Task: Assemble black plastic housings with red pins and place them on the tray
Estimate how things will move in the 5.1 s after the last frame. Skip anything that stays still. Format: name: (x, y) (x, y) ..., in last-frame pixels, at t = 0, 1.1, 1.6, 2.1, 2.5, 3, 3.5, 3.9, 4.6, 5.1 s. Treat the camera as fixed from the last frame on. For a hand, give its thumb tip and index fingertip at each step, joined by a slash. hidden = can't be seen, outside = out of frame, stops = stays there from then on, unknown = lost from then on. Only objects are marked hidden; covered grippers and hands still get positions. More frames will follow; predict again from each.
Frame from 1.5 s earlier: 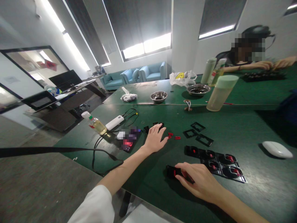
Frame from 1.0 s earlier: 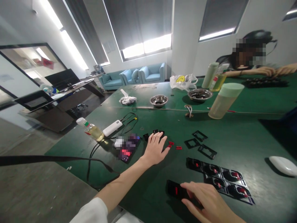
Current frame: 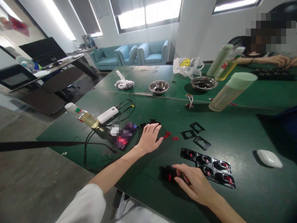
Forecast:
black housing with red pin: (169, 175) (170, 174) (169, 174) (169, 175) (169, 175) (171, 172) (177, 168) (183, 164) (190, 163) (188, 164)
left hand: (162, 137)/(161, 126) (161, 136)/(161, 126) (157, 134)/(160, 126) stops
right hand: (178, 176)/(173, 168) (176, 175)/(173, 169) (176, 175)/(172, 169) (176, 176)/(172, 169) (173, 180)/(172, 170) (171, 176)/(171, 169) (177, 171)/(178, 166) (183, 167)/(183, 162) (190, 166)/(191, 161) (188, 168)/(189, 166)

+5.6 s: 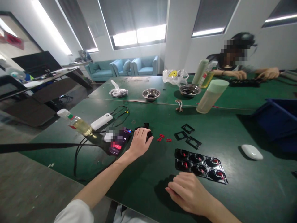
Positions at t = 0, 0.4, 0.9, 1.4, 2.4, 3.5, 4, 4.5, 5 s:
black plastic housing: (149, 134) (153, 140) (154, 148) (158, 156) (159, 160) (159, 162) (157, 161) (158, 164) (159, 165)
left hand: (152, 136)/(151, 132) (155, 142)/(155, 137) (156, 148)/(159, 146) (159, 154)/(161, 153) (160, 157)/(160, 157) (164, 170)/(158, 158) (162, 166)/(155, 158) (160, 167)/(158, 161) (159, 169)/(159, 162)
right hand: (169, 186)/(173, 193) (164, 196)/(174, 198) (164, 169)/(171, 182) (161, 173)/(168, 182) (161, 177)/(168, 185) (165, 169)/(161, 155) (165, 170)/(160, 157) (166, 170)/(162, 163) (167, 170)/(163, 164)

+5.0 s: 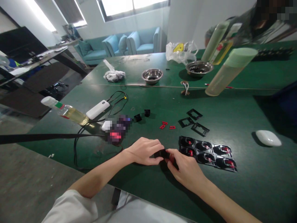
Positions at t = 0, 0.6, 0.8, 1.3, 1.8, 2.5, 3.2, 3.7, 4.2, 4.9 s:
left hand: (162, 158)/(162, 150) (166, 163)/(158, 150) (165, 160)/(157, 151) (162, 155)/(160, 149) (162, 154)/(160, 149) (162, 159)/(162, 150) stops
right hand: (170, 158)/(166, 152) (169, 159)/(163, 147) (168, 159)/(162, 148) (170, 157)/(166, 148) (171, 157)/(165, 147) (170, 159)/(165, 153) (170, 159)/(164, 152) (170, 159)/(164, 150) (170, 159)/(164, 150) (173, 153)/(170, 151)

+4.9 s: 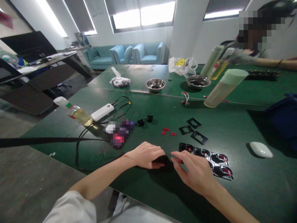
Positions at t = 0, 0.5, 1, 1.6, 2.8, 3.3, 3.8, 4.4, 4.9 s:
black rectangular plastic frame: (199, 138) (199, 138) (199, 138) (199, 138) (202, 135) (203, 134) (207, 133) (210, 131) (211, 132)
right hand: (175, 158)/(172, 155) (200, 127)/(200, 122) (204, 125)/(204, 125) (197, 136)/(197, 129) (198, 137)/(198, 132) (203, 136)/(197, 130) (203, 131)/(203, 133) (210, 128)/(206, 125) (211, 129)/(202, 127)

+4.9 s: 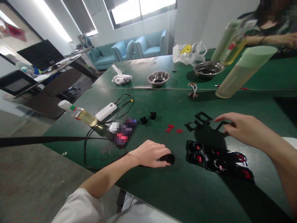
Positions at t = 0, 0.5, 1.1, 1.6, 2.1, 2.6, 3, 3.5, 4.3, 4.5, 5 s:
black rectangular plastic frame: (225, 128) (226, 128) (222, 131) (219, 126) (211, 130) (204, 138) (195, 145) (185, 153) (174, 162) stops
left hand: (170, 165)/(167, 154) (169, 165)/(168, 154) (169, 165)/(167, 154) (169, 165)/(167, 154) (170, 167)/(167, 154) (170, 167)/(167, 155) (170, 168)/(169, 153) (171, 170)/(170, 154) (170, 168)/(171, 151) (171, 172)/(172, 153) (169, 170)/(170, 152)
right hand: (224, 123)/(214, 122) (216, 129)/(217, 128) (217, 133)/(216, 127) (213, 128)/(213, 122) (207, 133)/(203, 125) (201, 143)/(195, 133) (196, 149)/(189, 140) (187, 157)/(181, 145) (177, 166)/(172, 152) (178, 166)/(172, 151) (177, 168)/(175, 153)

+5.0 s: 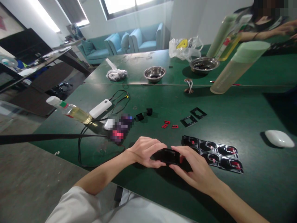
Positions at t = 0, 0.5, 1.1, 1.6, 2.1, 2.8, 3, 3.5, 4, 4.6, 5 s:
left hand: (165, 165)/(167, 148) (165, 168)/(166, 148) (166, 167)/(164, 149) (167, 167)/(163, 148) (163, 161)/(159, 150) (164, 162)/(160, 150) (164, 162)/(160, 150) (165, 164)/(161, 150) (166, 168)/(164, 145) (165, 166)/(163, 149) (165, 163)/(163, 149)

